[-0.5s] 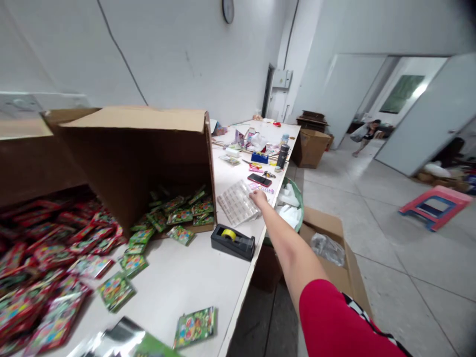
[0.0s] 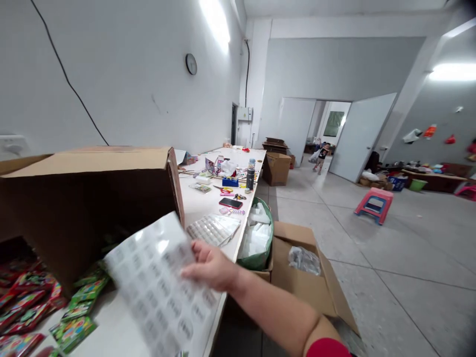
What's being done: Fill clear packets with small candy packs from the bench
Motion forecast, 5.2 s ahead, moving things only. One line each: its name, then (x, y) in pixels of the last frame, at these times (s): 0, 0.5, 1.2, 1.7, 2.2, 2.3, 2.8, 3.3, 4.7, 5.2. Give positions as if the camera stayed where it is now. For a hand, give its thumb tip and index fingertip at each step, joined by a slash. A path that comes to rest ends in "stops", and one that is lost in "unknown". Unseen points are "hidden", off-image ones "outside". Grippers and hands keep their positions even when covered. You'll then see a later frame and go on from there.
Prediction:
sheet of round stickers: (160, 288) outside outside hidden outside outside outside outside outside outside
right hand: (183, 274)/(182, 253) outside outside outside outside outside outside outside outside outside

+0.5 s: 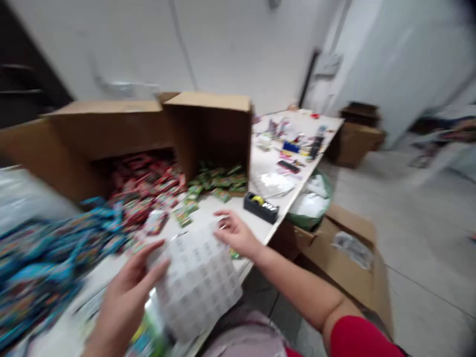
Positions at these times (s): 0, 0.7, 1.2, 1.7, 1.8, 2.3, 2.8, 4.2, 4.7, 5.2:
sheet of round stickers: (197, 281) (179, 326) (183, 331) (187, 331) (186, 332) (191, 340) (190, 345) (197, 331) stops
left hand: (172, 254)/(167, 244) (165, 279)/(167, 263) (182, 282)/(188, 279) (191, 283)/(192, 286) (191, 286)/(192, 287) (196, 294)/(197, 300) (188, 304)/(189, 312) (173, 311)/(173, 314) (178, 308)/(177, 318) (167, 311)/(166, 320)
right hand: (209, 242)/(214, 221) (194, 265)/(196, 261) (201, 270)/(200, 262) (204, 278)/(206, 275) (204, 279)/(205, 275) (207, 290)/(208, 287) (209, 292)/(207, 290) (202, 292)/(197, 291) (195, 295)/(191, 298) (194, 289)/(191, 295)

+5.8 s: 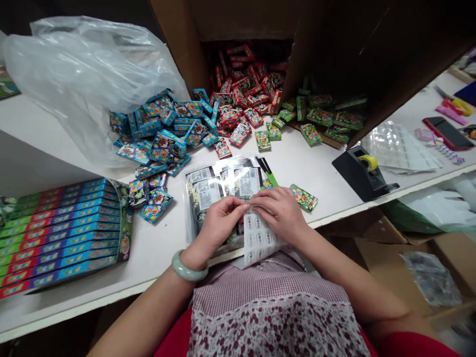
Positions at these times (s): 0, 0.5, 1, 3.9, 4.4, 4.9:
sheet of round stickers: (262, 236) (280, 210) (310, 189) (327, 197) stops
small green candy pack: (303, 197) (314, 198) (313, 177) (337, 197) stops
left hand: (247, 207)/(245, 210) (255, 172)/(252, 173) (287, 154)/(284, 158) unknown
right hand: (253, 208)/(247, 204) (310, 203)/(308, 190) (314, 191)/(309, 178) outside outside outside

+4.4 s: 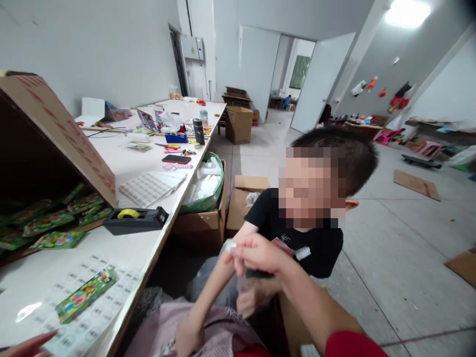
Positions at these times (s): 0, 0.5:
small round sticker: (231, 245) (201, 266)
right hand: (224, 251)/(221, 268) (194, 277)/(199, 289)

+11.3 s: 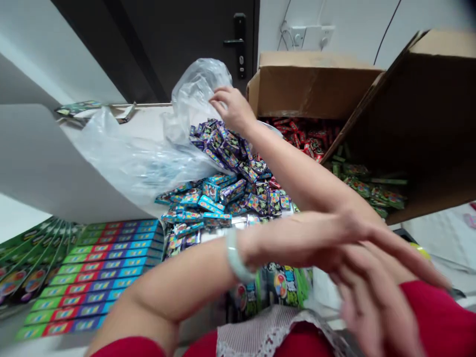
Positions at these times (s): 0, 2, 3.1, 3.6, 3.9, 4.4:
bunch of purple candy packs: (264, 193) (253, 185) (258, 187) stops
bunch of red candy packs: (301, 136) (301, 136) (289, 143) (289, 148) (277, 141) (292, 171)

